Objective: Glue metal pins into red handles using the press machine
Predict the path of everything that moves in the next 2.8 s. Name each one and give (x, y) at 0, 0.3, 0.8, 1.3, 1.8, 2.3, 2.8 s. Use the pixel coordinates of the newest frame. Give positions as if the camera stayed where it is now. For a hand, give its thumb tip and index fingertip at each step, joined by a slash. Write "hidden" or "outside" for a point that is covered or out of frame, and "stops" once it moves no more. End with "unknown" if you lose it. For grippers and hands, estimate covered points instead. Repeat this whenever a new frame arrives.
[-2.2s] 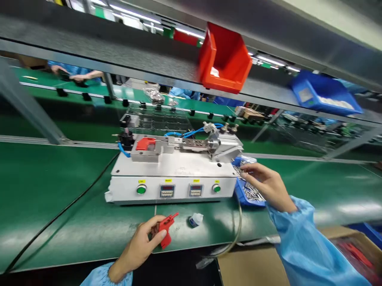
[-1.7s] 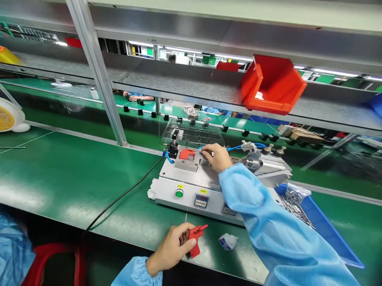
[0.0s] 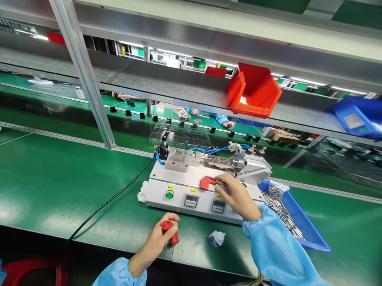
red plastic handle: (171, 231) (168, 189) (184, 149) (181, 153) (182, 156) (176, 156) (176, 156)
left hand: (175, 222)/(176, 218) (175, 186)/(173, 186) (184, 151)/(180, 149) (177, 152)/(176, 154) (178, 155)/(179, 158) (168, 193)/(169, 195) (169, 193)/(171, 195)
right hand: (216, 185)/(212, 179) (221, 191)/(216, 181) (221, 191)/(215, 181) (220, 191)/(215, 181) (222, 193)/(217, 183) (240, 210)/(236, 205) (239, 215)/(239, 207)

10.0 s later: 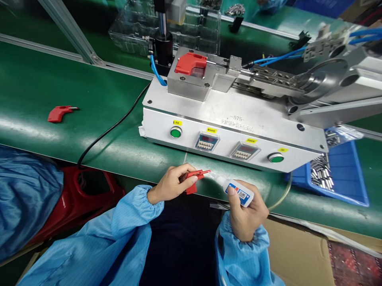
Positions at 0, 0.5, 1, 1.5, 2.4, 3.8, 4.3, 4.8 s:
red plastic handle: (192, 179) (192, 179) (194, 181) (192, 186) (194, 187) (200, 182) (199, 182) (197, 184)
small white glue bottle: (238, 191) (238, 191) (246, 186) (233, 189) (237, 187) stops
small metal pin: hidden hidden hidden hidden (347, 182) (228, 49) (222, 56) (224, 57)
right hand: (228, 183)/(228, 182) (229, 184)/(228, 184) (242, 187)/(240, 181) (223, 184)/(223, 179) (332, 182)/(336, 187) (235, 50)/(229, 51) (232, 59)/(221, 66) (233, 56)/(223, 68)

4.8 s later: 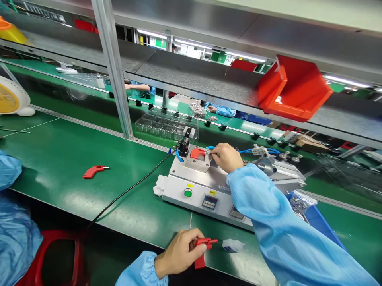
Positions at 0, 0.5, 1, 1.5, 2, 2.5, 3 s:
red plastic handle: (198, 153) (197, 153) (230, 178) (232, 182) (231, 182) (229, 185) (229, 185)
red plastic handle: (200, 249) (202, 247) (201, 247) (202, 156) (203, 153) (198, 157) (198, 157)
left hand: (204, 244)/(202, 247) (204, 242)/(202, 245) (203, 238)/(205, 244) (203, 153)/(205, 151) (199, 149)/(196, 154) (194, 183)/(190, 183) (187, 192)/(185, 194)
right hand: (215, 153)/(210, 156) (203, 152)/(198, 153) (235, 175)/(232, 175) (240, 187)/(237, 179) (239, 187)/(237, 180) (262, 209)/(260, 205) (263, 217)/(265, 223)

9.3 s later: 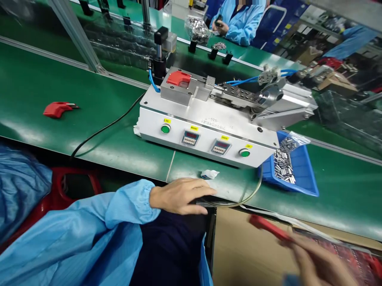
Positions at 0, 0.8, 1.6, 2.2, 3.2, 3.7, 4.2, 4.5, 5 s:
red plastic handle: (270, 227) (180, 168) stops
small white glue bottle: (209, 174) (208, 174) (202, 183) (205, 180) (216, 183) (215, 181) (212, 181) (215, 182) (216, 180)
left hand: (204, 209)/(213, 195) (184, 167)/(180, 171) (181, 166)/(178, 170) (182, 167)/(181, 169) (181, 165)/(175, 171) stops
right hand: (261, 227)/(262, 220) (204, 174)/(207, 172) (196, 181)/(197, 182) (208, 175)/(199, 181) (207, 174)/(207, 178) (207, 173)/(207, 177) (205, 172)/(204, 176) (207, 173)/(207, 177) (211, 173)/(210, 175)

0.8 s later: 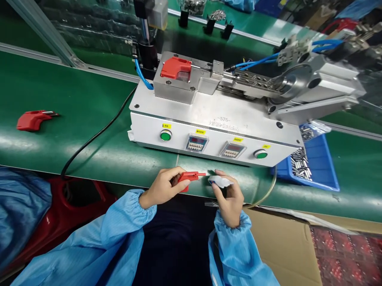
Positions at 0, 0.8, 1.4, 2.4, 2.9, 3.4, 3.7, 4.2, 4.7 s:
small white glue bottle: (219, 182) (212, 194) (216, 191) (230, 196) (229, 194) (226, 194) (229, 195) (230, 191) (226, 183)
right hand: (214, 182)/(217, 178) (206, 192)/(206, 191) (219, 186)/(209, 191) (220, 187)/(219, 188) (219, 186)/(218, 188) (216, 185)/(215, 186) (220, 185)/(218, 187) (224, 184)/(221, 184) (222, 183)/(225, 178)

